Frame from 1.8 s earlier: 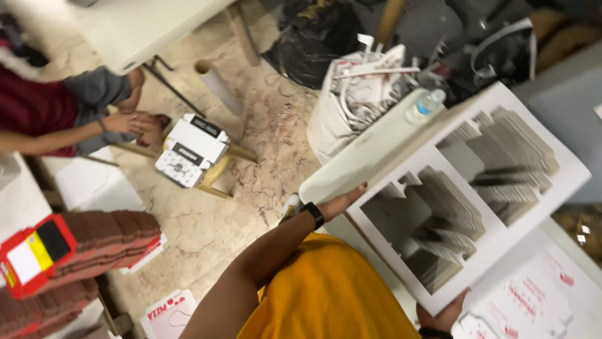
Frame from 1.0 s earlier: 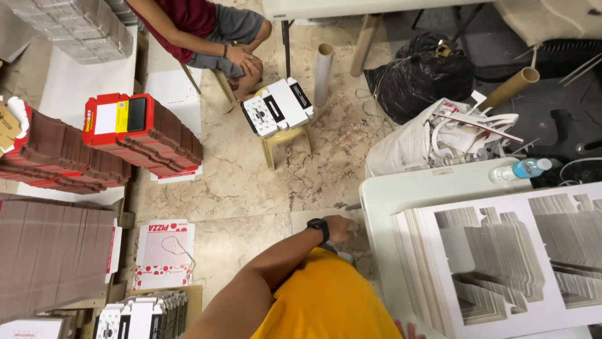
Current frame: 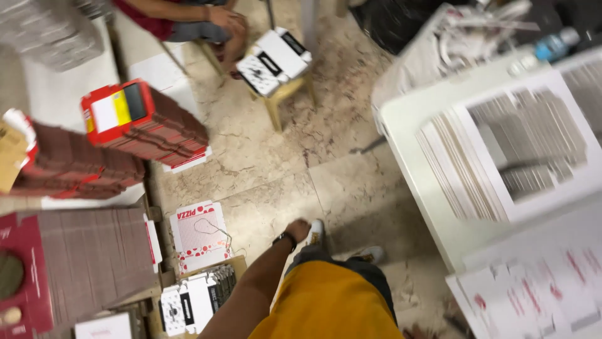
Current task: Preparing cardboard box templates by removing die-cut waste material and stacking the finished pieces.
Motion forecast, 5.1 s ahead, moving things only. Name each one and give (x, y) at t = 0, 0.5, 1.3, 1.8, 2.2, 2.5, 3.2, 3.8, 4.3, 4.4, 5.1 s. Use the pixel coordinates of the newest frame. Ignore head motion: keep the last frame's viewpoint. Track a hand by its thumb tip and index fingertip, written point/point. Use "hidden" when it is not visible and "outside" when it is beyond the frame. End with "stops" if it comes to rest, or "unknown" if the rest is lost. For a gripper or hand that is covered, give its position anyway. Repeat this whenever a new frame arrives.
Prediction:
white cardboard waste frame: (555, 259) (555, 259) (535, 276) (540, 276) (530, 276) (536, 276) (526, 271) (521, 270) (512, 268) stops
bunch of Tawkoyaki box blanks: (499, 301) (499, 301) (509, 294) (529, 298) (526, 298) (524, 296) (530, 297) (530, 301) (533, 304) (532, 306) (542, 309)
left hand: (311, 224)/(309, 225) (357, 243)/(349, 238) (492, 284)/(469, 269) (480, 274)/(465, 269) (471, 270)/(459, 266) (477, 268)/(466, 265) (490, 259)/(482, 251) (481, 269)/(479, 258) (487, 267)/(475, 259) (479, 257)/(469, 251) (496, 254)/(490, 248)
right hand: (424, 315)/(421, 315) outside (534, 337)/outside (516, 303)/(547, 295) (495, 295)/(522, 272) (493, 300)/(520, 276) (492, 300)/(509, 267) (485, 301)/(497, 268) (481, 301)/(496, 265) (480, 299)/(496, 266) (484, 303)/(501, 266)

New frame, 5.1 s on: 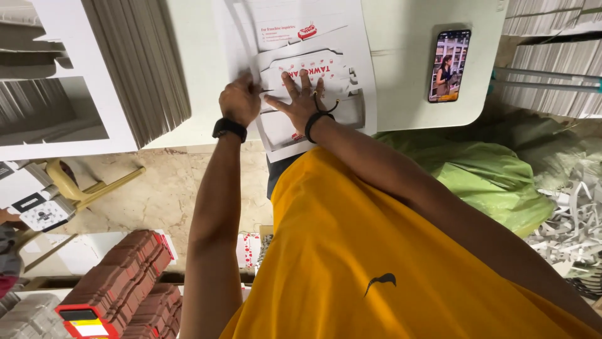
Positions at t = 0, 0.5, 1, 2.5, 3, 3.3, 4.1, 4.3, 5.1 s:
white cardboard waste frame: (299, 47) (300, 43) (286, 43) (311, 34) (317, 30) (333, 24) (335, 21) outside outside
left hand: (259, 87)/(254, 83) (254, 70)/(250, 73) (263, 106)/(250, 100) (270, 96)/(255, 92) (283, 95)/(272, 86) (318, 89)/(310, 78) (277, 91)/(277, 82) (219, 104)/(216, 76) outside
right hand: (302, 130)/(266, 97) (300, 120)/(266, 98) (302, 123)/(267, 98) (282, 107)/(266, 98) (313, 92)/(312, 81) (358, 46)/(378, 10) (389, 33)/outside outside outside

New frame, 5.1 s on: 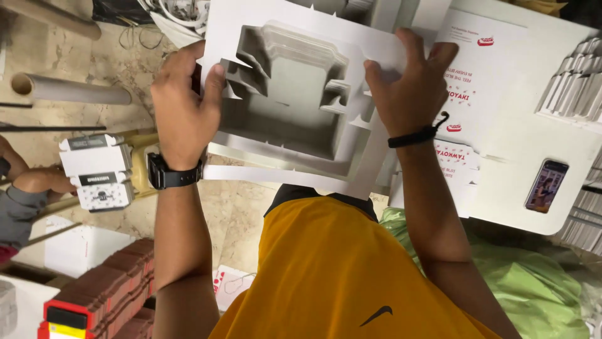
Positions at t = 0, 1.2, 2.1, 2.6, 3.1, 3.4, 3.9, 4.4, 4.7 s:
white cardboard waste frame: (315, 24) (343, 44) hidden hidden hidden hidden hidden hidden hidden
bunch of Tawkoyaki box blanks: (450, 177) (446, 183) (405, 172) (422, 175) (436, 181) (418, 186) (574, 127) hidden hidden
left hand: (217, 60)/(207, 47) (294, 55)/outside (389, 197)/(371, 185) (444, 191)/(426, 189) (427, 190)/(419, 165) (412, 187)/(404, 177) (598, 187)/(593, 151) outside (385, 164)/(368, 147)
right hand: (372, 66)/(399, 35) (399, 174)/(417, 164) (455, 204)/(461, 193) (464, 202)/(462, 195) (505, 191)/(516, 176) (492, 186)/(493, 174) outside unknown

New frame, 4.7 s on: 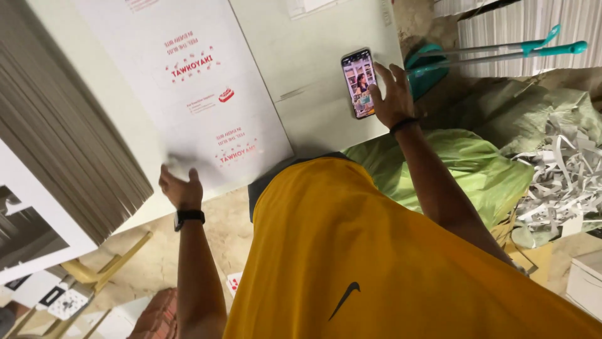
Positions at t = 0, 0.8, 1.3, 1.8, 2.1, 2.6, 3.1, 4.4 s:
left hand: (192, 168)/(163, 164) (201, 172)/(197, 181) (204, 172)/(199, 180) (204, 171)/(202, 176) (205, 171)/(202, 176) (206, 166)/(203, 172) stops
right hand: (375, 83)/(376, 62) (369, 90)/(365, 78) (363, 82)/(363, 66) (368, 88)/(368, 70) (365, 86)/(364, 69) (374, 84)/(373, 67) (384, 80)/(383, 61) (381, 105)/(378, 94)

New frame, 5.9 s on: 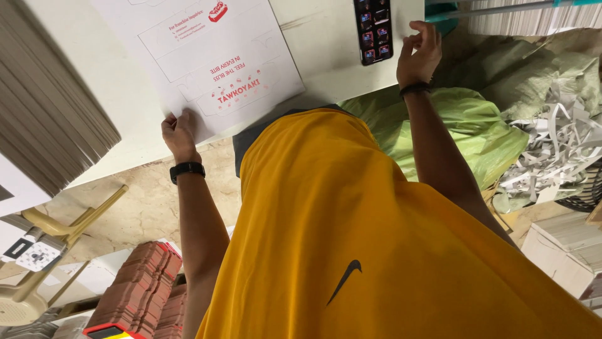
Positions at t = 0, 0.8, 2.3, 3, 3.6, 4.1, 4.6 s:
right hand: (411, 39)/(411, 24) (354, 60)/(392, 18) (354, 64)/(386, 22) (354, 65)/(391, 21) (355, 64)/(387, 22) (355, 64)/(392, 22) (355, 65)/(385, 26)

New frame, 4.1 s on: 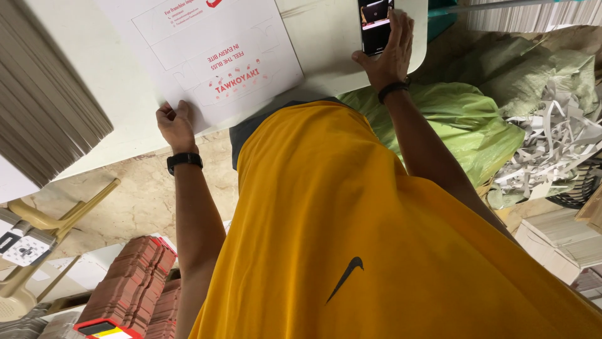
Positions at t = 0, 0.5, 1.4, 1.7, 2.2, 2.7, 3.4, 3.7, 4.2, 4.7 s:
right hand: (355, 56)/(393, 12) (354, 57)/(387, 16) (354, 56)/(393, 13) (354, 56)/(382, 17) (354, 55)/(382, 20) (356, 56)/(381, 22) (385, 52)/(397, 18) (384, 42)/(396, 15) (381, 29)/(395, 18) (392, 15)/(397, 16)

